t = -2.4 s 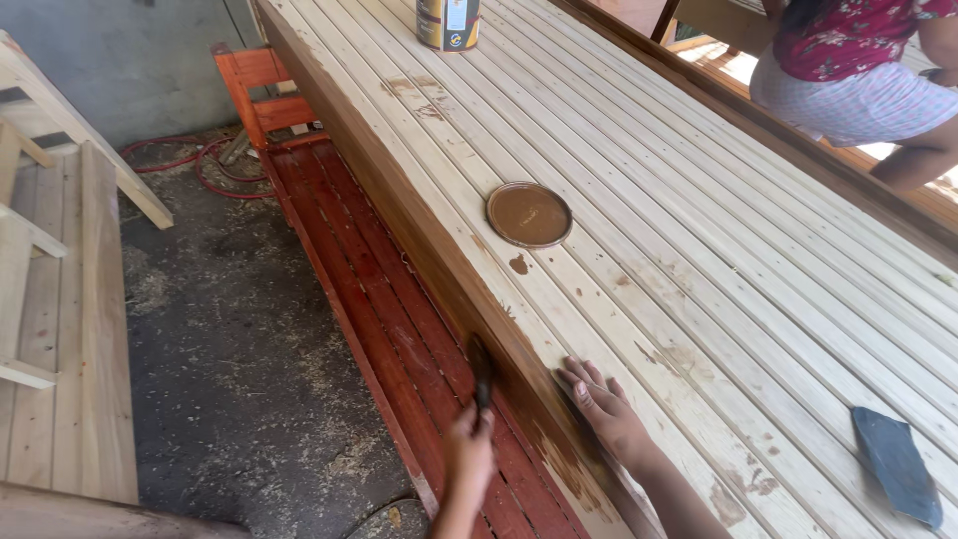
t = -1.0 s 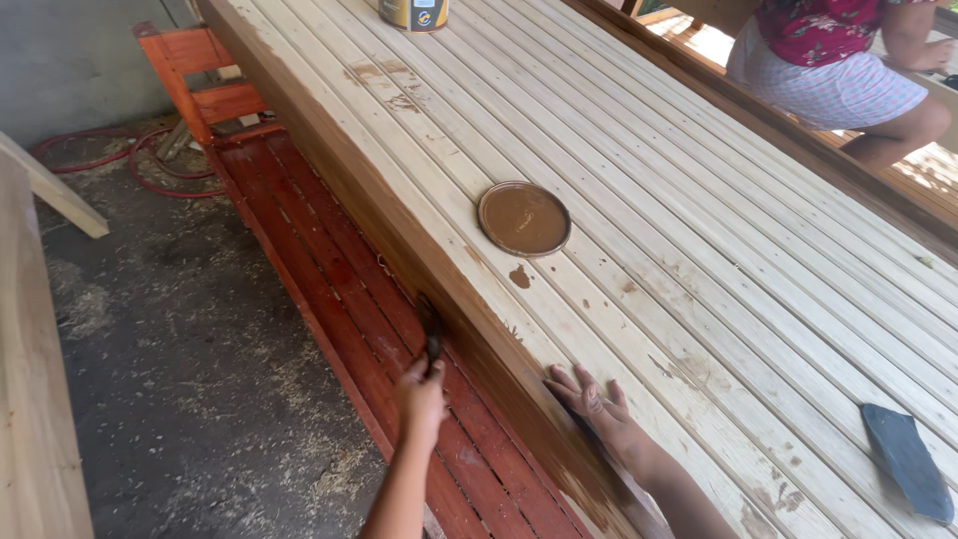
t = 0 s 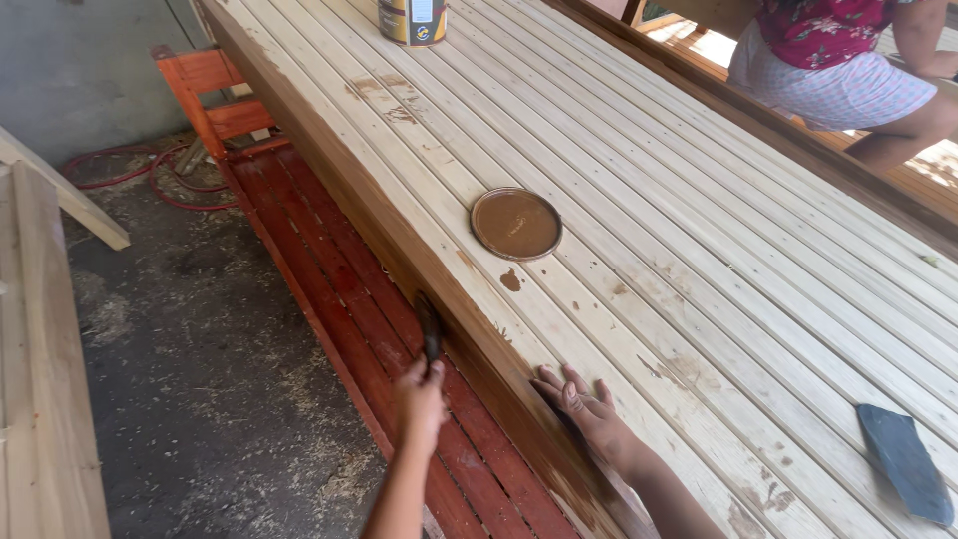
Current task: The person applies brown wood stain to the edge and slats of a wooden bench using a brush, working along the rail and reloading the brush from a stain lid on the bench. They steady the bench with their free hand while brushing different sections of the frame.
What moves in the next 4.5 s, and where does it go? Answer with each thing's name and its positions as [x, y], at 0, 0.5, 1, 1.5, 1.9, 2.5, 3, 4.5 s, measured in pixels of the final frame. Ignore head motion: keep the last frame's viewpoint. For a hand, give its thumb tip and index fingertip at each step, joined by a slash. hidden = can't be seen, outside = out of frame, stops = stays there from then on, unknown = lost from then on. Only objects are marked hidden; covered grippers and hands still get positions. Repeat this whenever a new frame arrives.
stain-covered paintbrush: [431, 332] [497, 411] [486, 382] [486, 382] [401, 269] [531, 446] [530, 440] outside
left hand: [439, 366]/[436, 351] [503, 450]/[497, 426] [487, 415]/[480, 394] [496, 425]/[487, 404] [409, 293]/[413, 292] [532, 489]/[520, 449] [542, 491]/[525, 453] outside
right hand: [564, 391]/[534, 379] [565, 392]/[536, 377] [559, 391]/[535, 372] [560, 397]/[536, 377] [562, 397]/[535, 382] [572, 386]/[533, 380] [577, 391]/[537, 387] outside

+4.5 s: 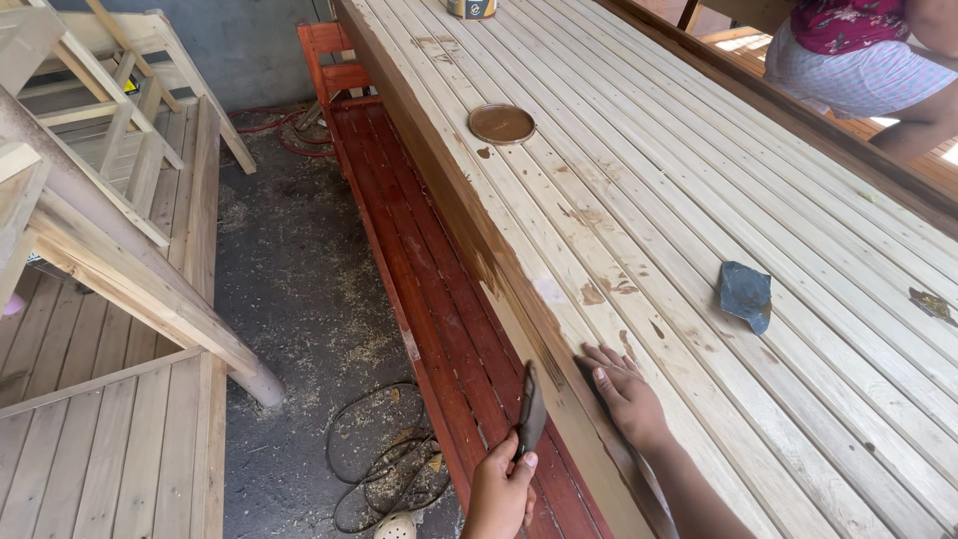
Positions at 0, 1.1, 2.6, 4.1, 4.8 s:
stain-covered paintbrush: [531, 412] [483, 257] [493, 288] [531, 397] [489, 375]
left hand: [536, 467]/[524, 437] [488, 281]/[490, 275] [498, 312]/[501, 308] [527, 425]/[522, 406] [495, 409]/[489, 398]
right hand: [595, 370]/[578, 354] [578, 333]/[558, 325] stops

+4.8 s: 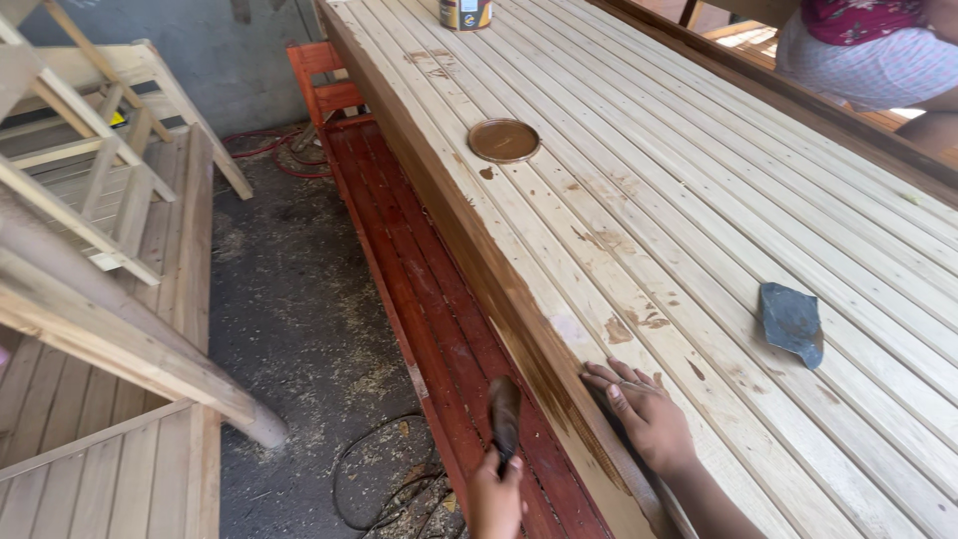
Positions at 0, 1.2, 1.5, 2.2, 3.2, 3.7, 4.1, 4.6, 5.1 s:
stain-covered paintbrush: [506, 424] [499, 345] [486, 324] [551, 444] [548, 441] [545, 479] [622, 525] [546, 395] [537, 389]
left hand: [515, 465]/[506, 450] [503, 374]/[505, 373] [491, 347]/[497, 344] [552, 485]/[544, 463] [550, 489]/[539, 460] [560, 535]/[543, 493] outside/[616, 534] [553, 431]/[544, 403] [541, 431]/[532, 404]
right hand: [609, 388]/[585, 374] [604, 387]/[584, 373] [604, 385]/[584, 371] [604, 388]/[585, 373] [625, 394]/[601, 381] [694, 497]/[656, 470] [704, 488]/[657, 469] [625, 421]/[601, 401] [622, 415]/[598, 396]

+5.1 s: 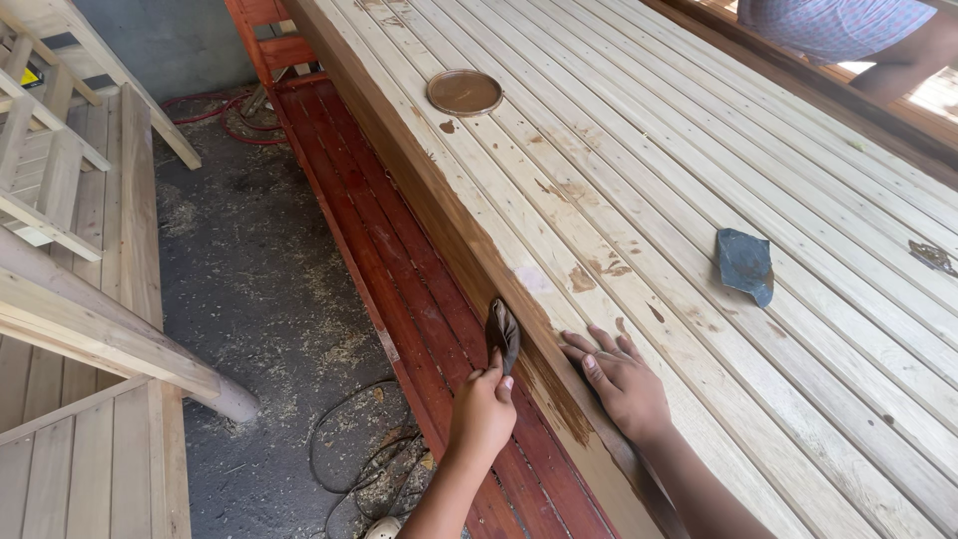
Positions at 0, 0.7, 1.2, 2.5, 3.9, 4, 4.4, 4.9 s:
stain-covered paintbrush: [504, 340] [463, 366] [490, 346] [483, 343] [486, 353] [470, 334] [527, 422] [489, 360]
left hand: [509, 380]/[500, 355] [474, 401]/[435, 355] [500, 368]/[511, 378] [494, 366]/[498, 374] [499, 377]/[500, 380] [486, 356]/[486, 362] [537, 454]/[527, 462] [500, 379]/[503, 387]

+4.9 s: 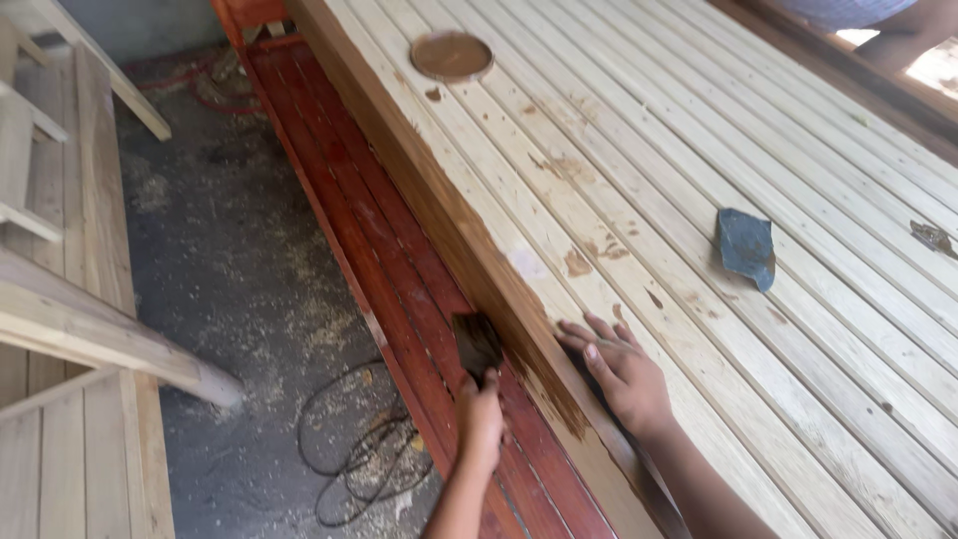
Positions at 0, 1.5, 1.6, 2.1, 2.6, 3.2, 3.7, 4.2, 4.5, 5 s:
stain-covered paintbrush: [479, 347] [584, 486] [554, 439] [571, 439] [506, 328] [593, 495] [567, 492] [576, 472] [556, 433] [603, 501]
left hand: [490, 367]/[493, 375] [581, 508]/[586, 504] [555, 451]/[560, 453] [579, 482]/[569, 486] [515, 360]/[505, 365] outside [579, 536]/outside [583, 501]/[580, 509] [566, 475]/[540, 458] [605, 537]/outside
right hand: [584, 346]/[560, 332] [670, 464]/[631, 434] stops

